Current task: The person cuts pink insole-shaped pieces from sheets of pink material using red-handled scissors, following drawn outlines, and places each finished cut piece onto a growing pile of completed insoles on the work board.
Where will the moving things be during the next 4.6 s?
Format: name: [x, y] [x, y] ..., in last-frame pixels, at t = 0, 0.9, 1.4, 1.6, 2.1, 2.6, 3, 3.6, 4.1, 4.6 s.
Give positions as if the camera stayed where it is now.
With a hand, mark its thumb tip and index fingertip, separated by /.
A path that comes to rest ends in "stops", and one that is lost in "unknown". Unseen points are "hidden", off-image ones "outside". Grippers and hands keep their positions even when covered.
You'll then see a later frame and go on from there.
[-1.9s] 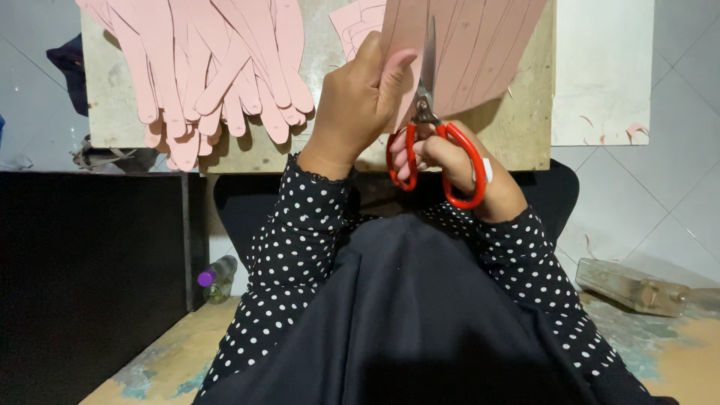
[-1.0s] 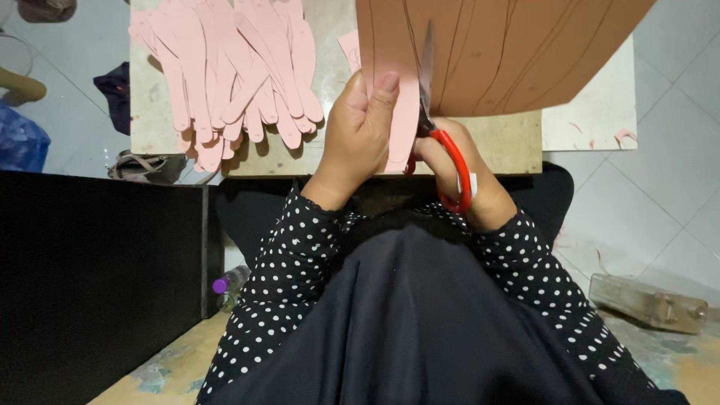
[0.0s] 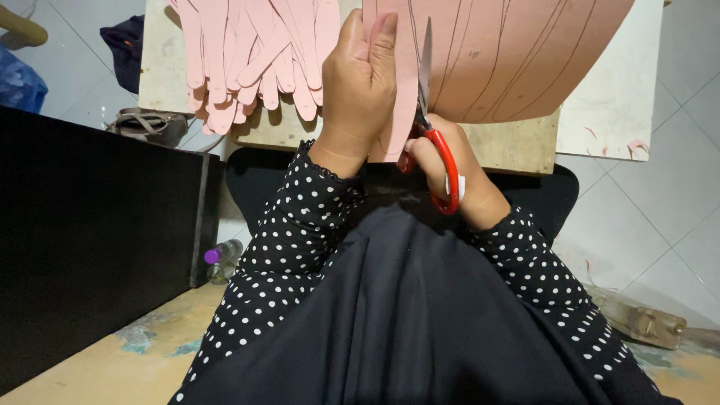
red-handled scissors: [423, 124] [424, 127] [432, 129] [434, 129] [424, 127] [421, 134] [423, 137] [432, 138] [442, 158] [438, 159]
pink sheet with drawn outlines: [501, 56] [489, 58] [496, 59] [505, 61] [488, 61] [484, 65] [485, 68] [495, 69] [497, 68] [489, 64]
pink insole piece: hidden [402, 114] [416, 107] [419, 110] [403, 110] [397, 117] [399, 114] [409, 120] [420, 122] [413, 120]
left hand: [391, 21]/[383, 34] [398, 46]/[389, 51] [406, 56]/[406, 57] [411, 59]/[408, 69] [382, 27]/[378, 31] [373, 24]/[377, 29] [371, 24]/[371, 40] [389, 41]/[392, 49] [404, 49]/[407, 60] [392, 43]/[401, 56]
right hand: [415, 143]/[403, 146] [414, 137]/[404, 137] [408, 127]/[402, 128] [410, 127]/[408, 122] [405, 130]/[399, 131] [402, 138]/[395, 134] [400, 141]/[393, 144] [400, 143]/[396, 140] [408, 137]/[404, 135] [405, 137]/[398, 141]

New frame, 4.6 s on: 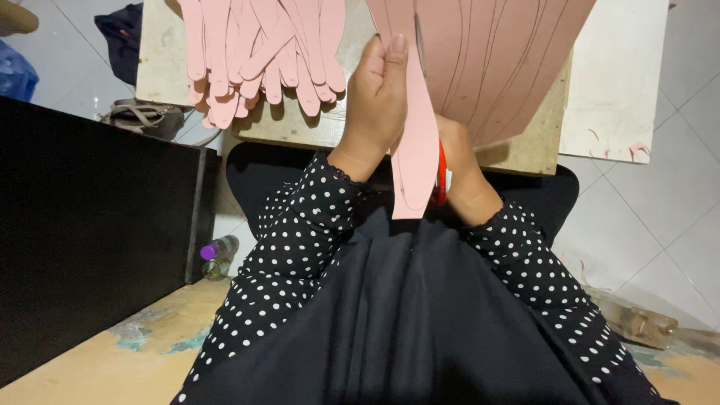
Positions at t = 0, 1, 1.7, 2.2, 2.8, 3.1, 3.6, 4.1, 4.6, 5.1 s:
red-handled scissors: [441, 158] [436, 53] [450, 131] [438, 133] [440, 135] [439, 112] [452, 90] [479, 68] [536, 66] [584, 57]
pink sheet with drawn outlines: [497, 63] [499, 62] [513, 68] [505, 71] [494, 73] [511, 79] [507, 49] [444, 26] [411, 125] [411, 125]
pink insole piece: [419, 118] [428, 136] [434, 142] [420, 143] [423, 147] [418, 152] [415, 142] [417, 129] [448, 25] [426, 20]
left hand: [400, 38]/[408, 52] [416, 45]/[414, 69] [425, 59]/[427, 84] [408, 35]/[422, 51] [406, 36]/[422, 49] [418, 44]/[427, 56] [446, 65]/[439, 35] [419, 37]/[431, 34] [357, 9]/outside [415, 46]/[418, 36]
right hand: [409, 135]/[401, 138] [409, 129]/[406, 126] [419, 118]/[418, 116] [410, 124]/[409, 125] [410, 124]/[406, 133] [416, 115]/[415, 120] [446, 111]/[439, 124] [461, 77]/[455, 97] [491, 75]/[494, 67] [531, 50]/[530, 52]

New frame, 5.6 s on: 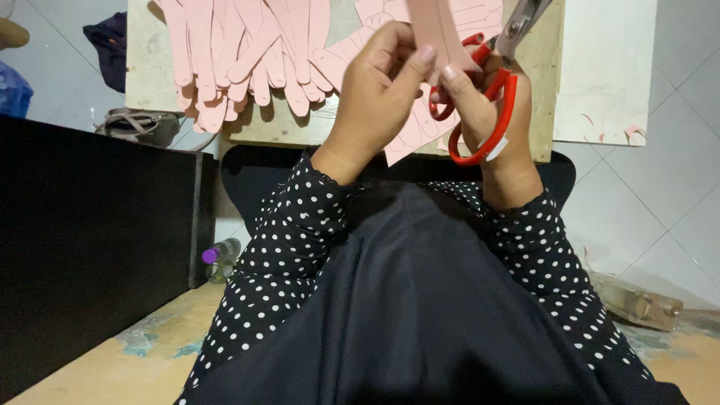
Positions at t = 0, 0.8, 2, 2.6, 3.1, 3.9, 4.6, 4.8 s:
red-handled scissors: [503, 58] [436, 99] [433, 105] [434, 109] [424, 108] [417, 116] stops
pink insole piece: [434, 27] [408, 30] [396, 28] [403, 32] [392, 36] [395, 50] [402, 33] [405, 48]
left hand: [427, 49]/[428, 42] [401, 33]/[399, 33] [393, 33]/[392, 40] [401, 40]/[396, 53] [376, 22]/[382, 37] [379, 18]/[386, 19] [400, 37]/[401, 52] [396, 35]/[400, 49]
right hand: [451, 72]/[452, 61] [414, 124]/[414, 112] [418, 119]/[421, 130] [420, 128]/[417, 135] [413, 127]/[416, 133] [403, 134]/[407, 148] [411, 131]/[406, 144] [408, 129]/[404, 144]

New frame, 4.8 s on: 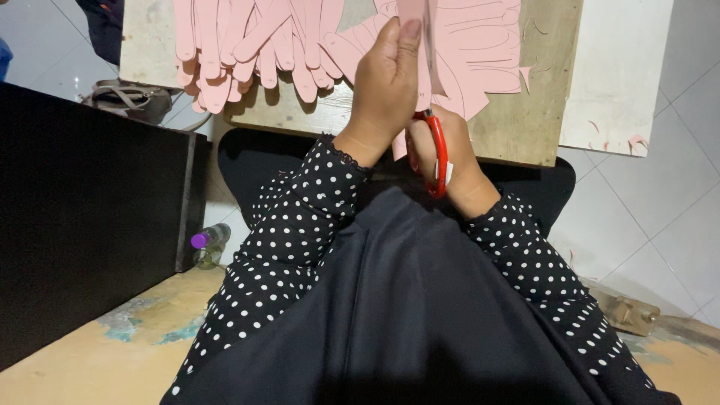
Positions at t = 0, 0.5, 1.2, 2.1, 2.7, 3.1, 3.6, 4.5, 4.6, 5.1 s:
red-handled scissors: [430, 115] [433, 127] [419, 118] [437, 131] [441, 143] [442, 146] [443, 175] [444, 180] [445, 176] [435, 185]
pink insole piece: [421, 39] [414, 56] [400, 58] [413, 60] [418, 58] [422, 62] [412, 71] [426, 73] [425, 75] [416, 85]
left hand: [414, 24]/[415, 40] [399, 23]/[401, 29] [385, 15]/[390, 9] [395, 22]/[395, 34] [402, 30]/[400, 46] [406, 38]/[404, 55] [386, 24]/[392, 14] [409, 42]/[415, 43] [408, 41]/[414, 42] [386, 18]/[388, 3]
right hand: [416, 124]/[411, 139] [409, 136]/[402, 148] [407, 138]/[396, 152] [407, 120]/[404, 137] [404, 115]/[403, 137] [409, 115]/[406, 139] [400, 132]/[400, 136] [415, 113]/[404, 98] [416, 117]/[406, 120] [404, 126]/[405, 130]

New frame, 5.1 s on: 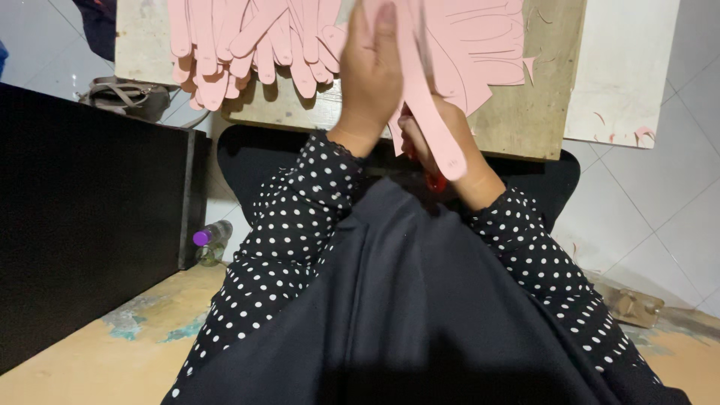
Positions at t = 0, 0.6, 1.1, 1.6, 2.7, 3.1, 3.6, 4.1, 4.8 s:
red-handled scissors: [436, 180] [444, 120] [444, 118] [448, 109] [451, 96] [451, 95] [455, 93] [461, 79] [446, 87]
pink insole piece: [416, 79] [422, 83] [424, 88] [431, 98] [429, 111] [424, 112] [417, 119] [408, 98] [380, 103]
left hand: [386, 9]/outside [403, 27]/[403, 11] [411, 32]/[418, 26] [422, 42]/[428, 27] [429, 64]/[442, 57] [429, 63]/[442, 59] [428, 70]/[441, 76] [395, 66]/[417, 65] [413, 69]/[433, 81]
right hand: [405, 121]/[406, 124] [413, 111]/[412, 122] [419, 107]/[415, 123] [421, 106]/[416, 116] [431, 93]/[422, 98] [435, 97]/[424, 105] [439, 101]/[429, 109] [445, 89]/[433, 98] [427, 98]/[420, 99]

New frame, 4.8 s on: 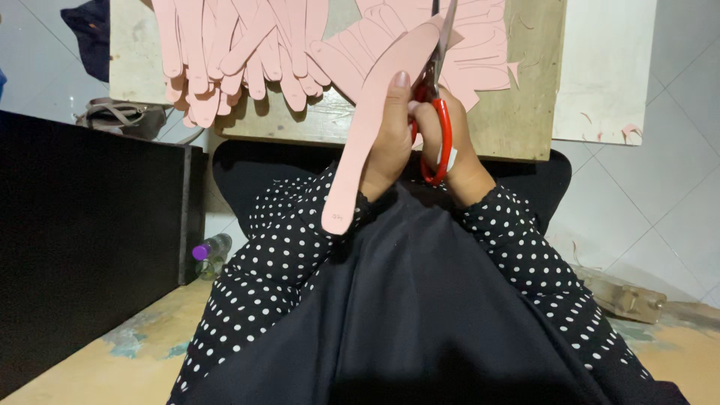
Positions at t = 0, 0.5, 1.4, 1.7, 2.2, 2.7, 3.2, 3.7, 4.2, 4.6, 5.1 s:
red-handled scissors: [434, 94] [435, 92] [431, 98] [431, 99] [430, 102] [421, 109] [416, 109] [437, 99] [455, 101] [472, 106] [530, 147]
pink insole piece: [369, 113] [362, 111] [326, 93] [328, 94] [325, 96] [275, 41] [285, 39] [329, 56] [245, 22] stops
thin pink offcut strip: hidden hidden hidden hidden hidden hidden hidden [343, 32] [343, 32] [399, 96] [493, 115]
left hand: [400, 79]/[420, 89] [395, 80]/[418, 88] [370, 66]/[399, 47] [375, 66]/[403, 50] [373, 68]/[394, 44] [349, 53]/[363, 60] [355, 54]/[368, 60] [361, 70]/[345, 59] [347, 56]/[328, 52] [416, 101]/[416, 92] [463, 131]/[459, 121]
right hand: [416, 106]/[409, 106] [418, 106]/[411, 112] [417, 120]/[416, 129] [419, 120]/[418, 126] [418, 119]/[416, 129] [412, 127]/[411, 138] [407, 127]/[407, 138] [414, 108]/[416, 114] [428, 102]/[426, 116] [431, 112]/[450, 110] [502, 139]/[513, 138]

